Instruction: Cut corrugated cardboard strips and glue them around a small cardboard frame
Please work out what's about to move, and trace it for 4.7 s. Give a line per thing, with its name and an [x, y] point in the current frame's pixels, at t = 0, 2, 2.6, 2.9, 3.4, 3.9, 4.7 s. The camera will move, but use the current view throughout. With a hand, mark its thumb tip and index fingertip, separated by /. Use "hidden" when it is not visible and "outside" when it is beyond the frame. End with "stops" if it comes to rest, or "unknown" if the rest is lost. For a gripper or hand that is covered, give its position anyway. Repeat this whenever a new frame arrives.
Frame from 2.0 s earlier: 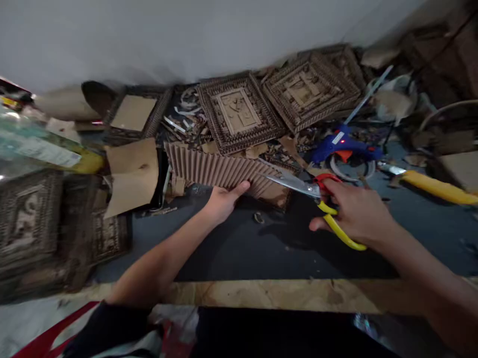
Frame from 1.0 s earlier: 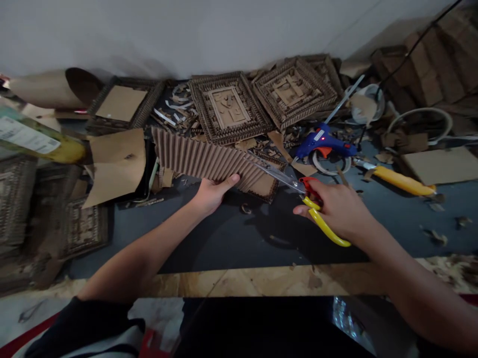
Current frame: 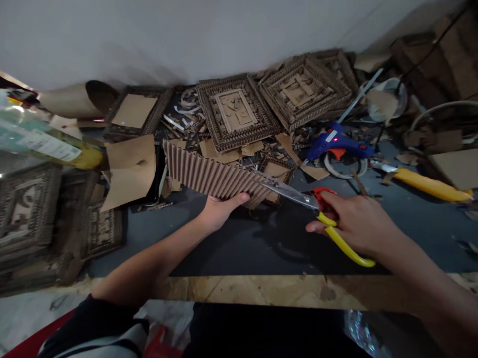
scissors with red and yellow handles: [315, 207] [310, 187] [318, 194] [317, 196] [323, 203] [317, 203] [315, 204]
corrugated cardboard sheet: [217, 178] [219, 164] [217, 165] [220, 164] [223, 169] [222, 176] [226, 170]
left hand: [249, 194]/[238, 171] [248, 185]/[240, 156] [252, 188]/[241, 158] [253, 190]/[242, 159] [251, 186]/[238, 162] [250, 188]/[244, 172] [248, 186]/[237, 158]
right hand: [304, 214]/[328, 213] [301, 202]/[319, 201] [302, 205]/[327, 201] [305, 206]/[327, 202] [308, 211]/[330, 210] [300, 214]/[325, 211] [299, 216]/[327, 214]

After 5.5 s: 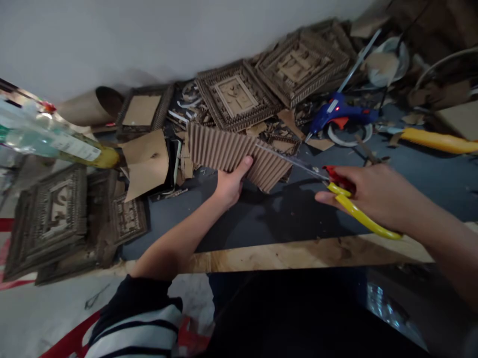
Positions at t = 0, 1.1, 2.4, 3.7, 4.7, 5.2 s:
scissors with red and yellow handles: [328, 180] [322, 167] [330, 172] [328, 175] [322, 174] [323, 174]
corrugated cardboard sheet: [235, 152] [231, 153] [247, 165] [240, 156] [241, 150] [242, 152]
left hand: [252, 155]/[242, 146] [252, 164]/[241, 152] [260, 168]/[252, 151] [247, 161]/[240, 149] [248, 154]/[240, 155] [248, 154]/[239, 153]
right hand: [308, 187]/[340, 189] [307, 179]/[333, 175] [316, 184]/[336, 177] [314, 191]/[343, 182] [306, 181]/[335, 186] [307, 183]/[341, 186]

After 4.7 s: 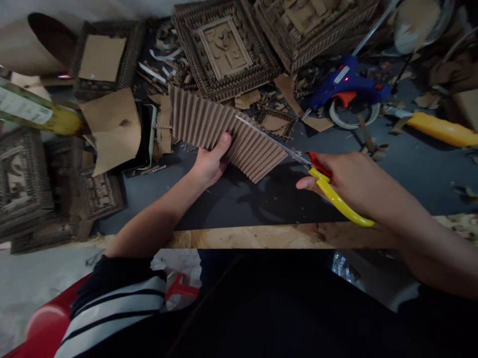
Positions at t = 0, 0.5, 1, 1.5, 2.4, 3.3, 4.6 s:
scissors with red and yellow handles: [308, 165] [310, 166] [309, 166] [316, 161] [326, 163] [315, 166] [314, 160]
corrugated cardboard sheet: [224, 129] [225, 132] [237, 150] [241, 150] [240, 153] [237, 154] [240, 142]
left hand: [229, 135]/[224, 135] [229, 136]/[223, 133] [237, 147]/[235, 143] [242, 151]/[244, 138] [247, 158]/[244, 134] [249, 158]/[247, 134] [241, 150]/[231, 129]
right hand: [289, 172]/[321, 178] [291, 174]/[326, 179] [287, 182]/[317, 175] [296, 174]/[326, 175] [305, 176]/[336, 174] [296, 174]/[327, 176] [292, 169]/[327, 177]

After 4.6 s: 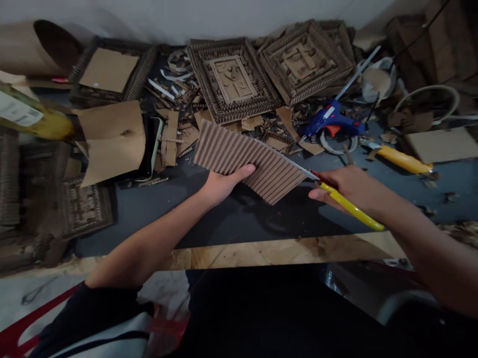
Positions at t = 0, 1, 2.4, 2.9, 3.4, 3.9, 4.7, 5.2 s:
scissors with red and yellow handles: [317, 179] [314, 182] [307, 180] [303, 184] [307, 187] [310, 180] [314, 171] [331, 161]
corrugated cardboard sheet: [248, 159] [237, 157] [243, 161] [239, 159] [250, 170] [254, 169] [253, 154] [221, 123]
left hand: [254, 167]/[237, 146] [251, 165]/[240, 144] [253, 161]/[238, 140] [247, 165]/[234, 142] [264, 177]/[250, 149] [268, 170]/[247, 158] [264, 142]/[255, 141] unknown
right hand: [301, 186]/[326, 194] [292, 192]/[318, 195] [285, 188]/[307, 193] [279, 190]/[304, 198] [282, 204]/[302, 197] [288, 191]/[301, 198] [320, 167]/[312, 198] [339, 159]/[318, 195]

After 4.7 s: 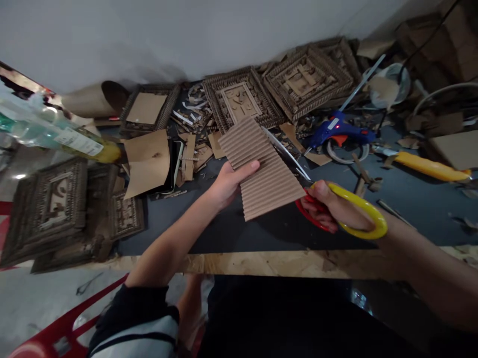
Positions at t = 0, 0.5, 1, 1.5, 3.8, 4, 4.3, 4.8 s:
scissors with red and yellow handles: [311, 185] [320, 174] [350, 166] [353, 164] [376, 184] stops
corrugated cardboard sheet: [258, 167] [230, 141] [206, 120] [209, 128] stops
thin corrugated cardboard strip: hidden hidden [228, 176] [259, 151] [265, 173] [266, 171] [269, 169] [271, 150]
right hand: [317, 181]/[317, 210] [333, 174]/[322, 207] [393, 163]/[346, 199] [391, 164]/[345, 200] unknown

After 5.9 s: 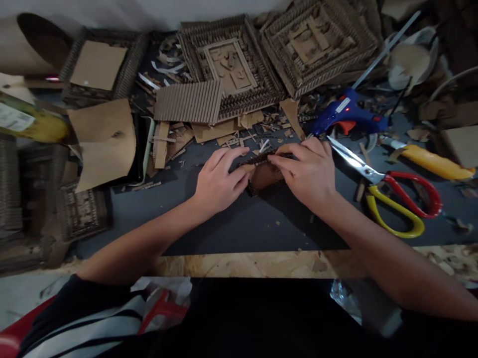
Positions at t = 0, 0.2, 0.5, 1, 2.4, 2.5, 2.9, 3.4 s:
thin corrugated cardboard strip: [261, 159] [261, 158] [261, 158] [259, 156] [269, 157] [271, 152] [265, 166] [276, 168]
left hand: [245, 172]/[250, 172] [246, 173]/[253, 170] [246, 172]/[252, 170] [246, 173]/[252, 167] [256, 163]/[254, 157] [265, 167]/[263, 147] [273, 174]/[271, 152] [273, 176]/[274, 168]
right hand: [275, 159]/[265, 157] [276, 157]/[271, 151] [271, 159]/[267, 156] [270, 162]/[266, 147] [286, 156]/[281, 154] [284, 158]/[277, 155] [276, 171]/[269, 166] [277, 174]/[270, 170]

